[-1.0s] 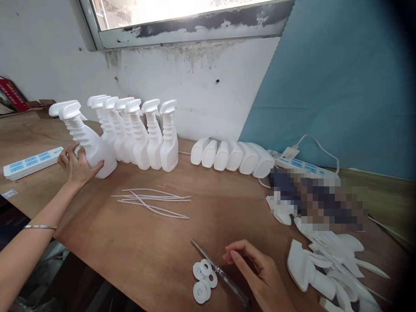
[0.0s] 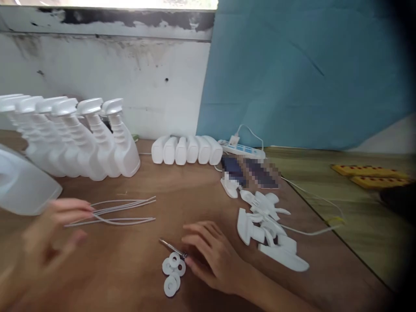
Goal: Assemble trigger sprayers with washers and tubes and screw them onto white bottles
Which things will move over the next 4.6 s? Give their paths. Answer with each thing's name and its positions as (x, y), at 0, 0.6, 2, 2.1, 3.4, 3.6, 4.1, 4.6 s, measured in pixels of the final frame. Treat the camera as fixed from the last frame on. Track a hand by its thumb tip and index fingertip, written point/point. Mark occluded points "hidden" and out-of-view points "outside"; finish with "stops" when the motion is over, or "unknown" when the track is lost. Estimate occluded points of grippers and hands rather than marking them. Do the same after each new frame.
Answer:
white trigger sprayer head: (229, 185) (229, 183) (172, 230) (172, 228) (173, 227) (174, 226) (173, 227) (171, 227)
left hand: (98, 250)/(113, 232) (183, 288)/(211, 272) (171, 224)/(177, 220) (172, 227)/(178, 219) (170, 230)/(176, 228) (170, 230)/(176, 229) (171, 231)/(177, 224) (104, 218)/(117, 208)
right hand: (193, 254)/(186, 240) (226, 197)/(233, 179) (174, 237)/(175, 214) (175, 236)/(176, 213) (180, 232)/(174, 229) (180, 230)/(175, 231) (175, 233)/(175, 217) (177, 232)/(174, 218)

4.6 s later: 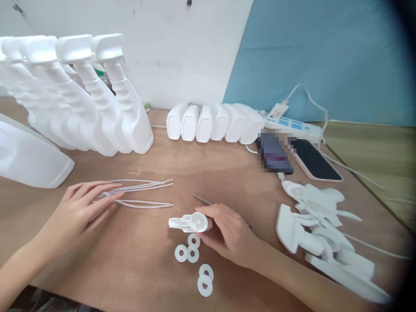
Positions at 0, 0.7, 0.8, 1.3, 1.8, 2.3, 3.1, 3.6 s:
thin white dip tube: (124, 188) (66, 181) (83, 167) (129, 136) (136, 137) (144, 143) (135, 183) (189, 180)
left hand: (113, 204)/(127, 194) (113, 192)/(112, 188) (136, 197)/(135, 192) (183, 209)/(191, 208) (183, 214)/(192, 212) (177, 222)/(191, 219) (192, 218)/(187, 227) (186, 220)/(193, 227)
right hand: (200, 231)/(197, 215) (200, 231)/(198, 215) (200, 232)/(199, 216) (200, 237)/(202, 222) (201, 235)/(202, 221) (201, 236)/(202, 220) (195, 250)/(200, 217) (193, 240)/(201, 225)

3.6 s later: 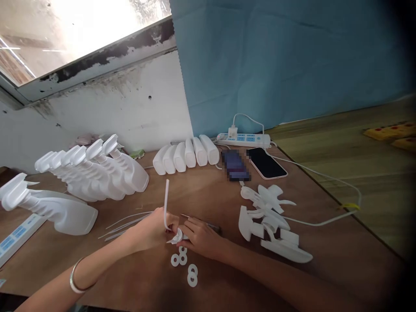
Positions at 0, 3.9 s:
white trigger sprayer head: (178, 237) (171, 230)
thin white dip tube: (166, 208) (197, 234)
left hand: (168, 234)/(170, 237) (158, 155)/(153, 149)
right hand: (176, 247)/(182, 236) (181, 238)/(174, 228)

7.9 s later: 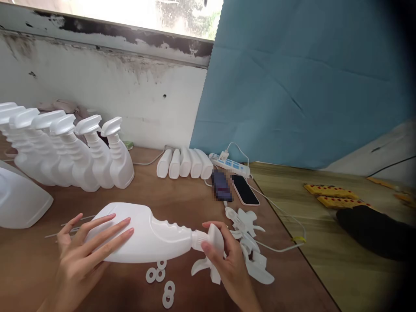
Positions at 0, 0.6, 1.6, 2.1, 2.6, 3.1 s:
white trigger sprayer head: (212, 248) (207, 251) (205, 254) (206, 255) (205, 254) (187, 288)
white bottle body: (138, 234) (140, 240) (135, 245) (135, 247) (135, 243) (123, 264)
left hand: (112, 244)/(131, 230) (111, 252)/(131, 237) (111, 256)/(126, 240) (98, 238)/(101, 222) (78, 251)/(80, 236) (90, 248)/(94, 232)
right hand: (203, 241)/(204, 229) (197, 250)/(201, 229) (189, 263)/(196, 238) (190, 264)/(196, 248) (188, 262)/(193, 248) (175, 291)/(178, 278)

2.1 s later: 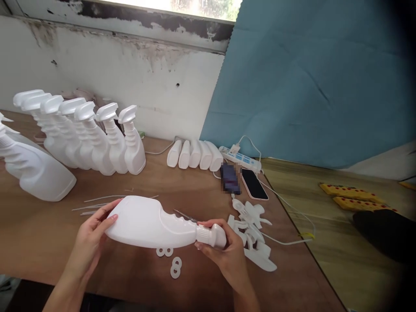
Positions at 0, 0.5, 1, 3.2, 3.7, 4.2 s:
white trigger sprayer head: (213, 236) (212, 235) (196, 259) hidden outside outside
white bottle body: (148, 224) (149, 220) (138, 237) (98, 283) (29, 251) (27, 214)
left hand: (118, 212)/(119, 201) (103, 221)/(103, 210) (112, 220)/(113, 208) outside/(189, 288) (14, 209)/(11, 202) (8, 171)/outside
right hand: (198, 241)/(204, 229) (196, 240)/(201, 230) (185, 261)/(188, 250) unknown

